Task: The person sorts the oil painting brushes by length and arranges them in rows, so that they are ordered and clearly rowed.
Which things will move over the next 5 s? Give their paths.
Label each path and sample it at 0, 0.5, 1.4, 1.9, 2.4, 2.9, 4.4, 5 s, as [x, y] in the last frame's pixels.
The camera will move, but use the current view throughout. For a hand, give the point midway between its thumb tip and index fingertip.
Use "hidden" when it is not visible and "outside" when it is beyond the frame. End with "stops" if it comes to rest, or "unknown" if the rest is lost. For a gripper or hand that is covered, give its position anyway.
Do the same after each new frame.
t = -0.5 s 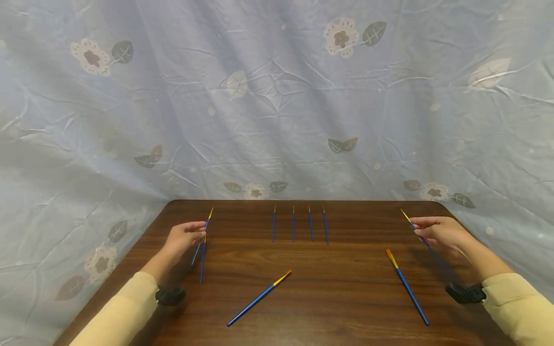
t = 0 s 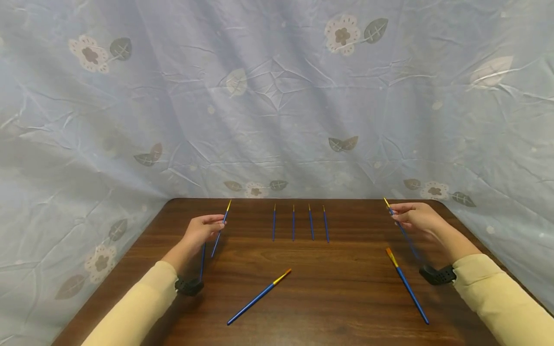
thin blue paintbrush: [221, 229] [240, 226] [258, 223] stops
thin blue paintbrush: [403, 230] [379, 224] [354, 224] [348, 225] [344, 224] stops
left hand: [223, 220] [243, 216] [258, 213] [260, 213] [263, 213] [263, 214] stops
right hand: [388, 211] [369, 210] [350, 210] [346, 214] [342, 213] [341, 214] [339, 217] [339, 218]

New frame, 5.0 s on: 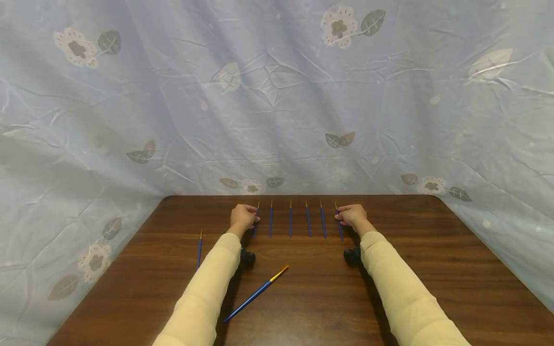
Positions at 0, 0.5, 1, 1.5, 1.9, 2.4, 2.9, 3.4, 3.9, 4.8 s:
left hand: [258, 214] [258, 214] [253, 209] [235, 212] [218, 219] [203, 231] [203, 240] stops

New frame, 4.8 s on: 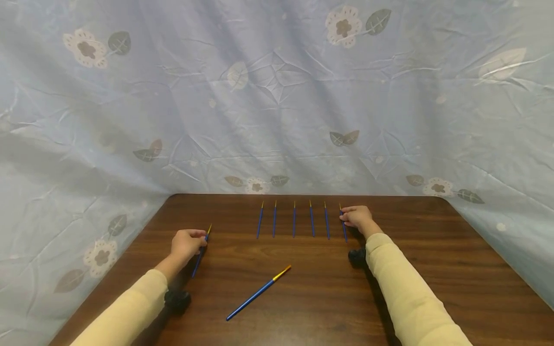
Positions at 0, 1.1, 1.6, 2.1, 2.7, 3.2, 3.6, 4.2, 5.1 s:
thin blue paintbrush: [202, 251] [230, 227] [240, 221] stops
left hand: [205, 238] [232, 215] [242, 210] stops

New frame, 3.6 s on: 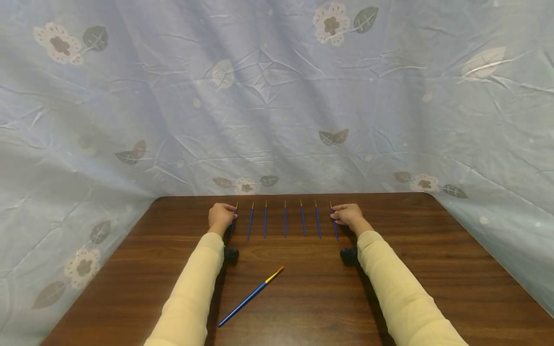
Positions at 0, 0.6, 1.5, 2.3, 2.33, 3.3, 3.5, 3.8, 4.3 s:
left hand: [236, 213] [237, 212] [236, 209] [239, 213] [239, 214] [251, 249] [254, 258] [257, 267] [258, 275]
right hand: [331, 212] [330, 212] [332, 211] [341, 205] [342, 205] [369, 222] [375, 229] [385, 238] [393, 252]

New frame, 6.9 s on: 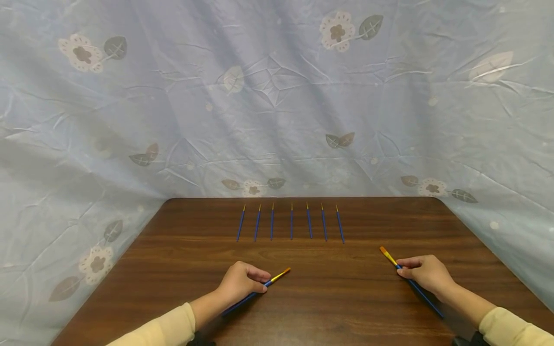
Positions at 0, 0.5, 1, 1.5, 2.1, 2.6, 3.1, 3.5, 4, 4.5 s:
large blue flat paintbrush: [256, 292] [256, 291] [260, 287] [263, 284] [271, 286] [275, 285] [280, 287] [283, 287] stops
large blue flat paintbrush: [411, 282] [411, 278] [394, 274] [365, 276] [332, 281] [314, 283] [309, 286] stops
left hand: [268, 284] [266, 280] [268, 274] [270, 270] [275, 270] [278, 269] [282, 270] [285, 270] stops
right hand: [396, 267] [398, 263] [380, 258] [354, 261] [324, 263] [309, 267] [305, 269] stops

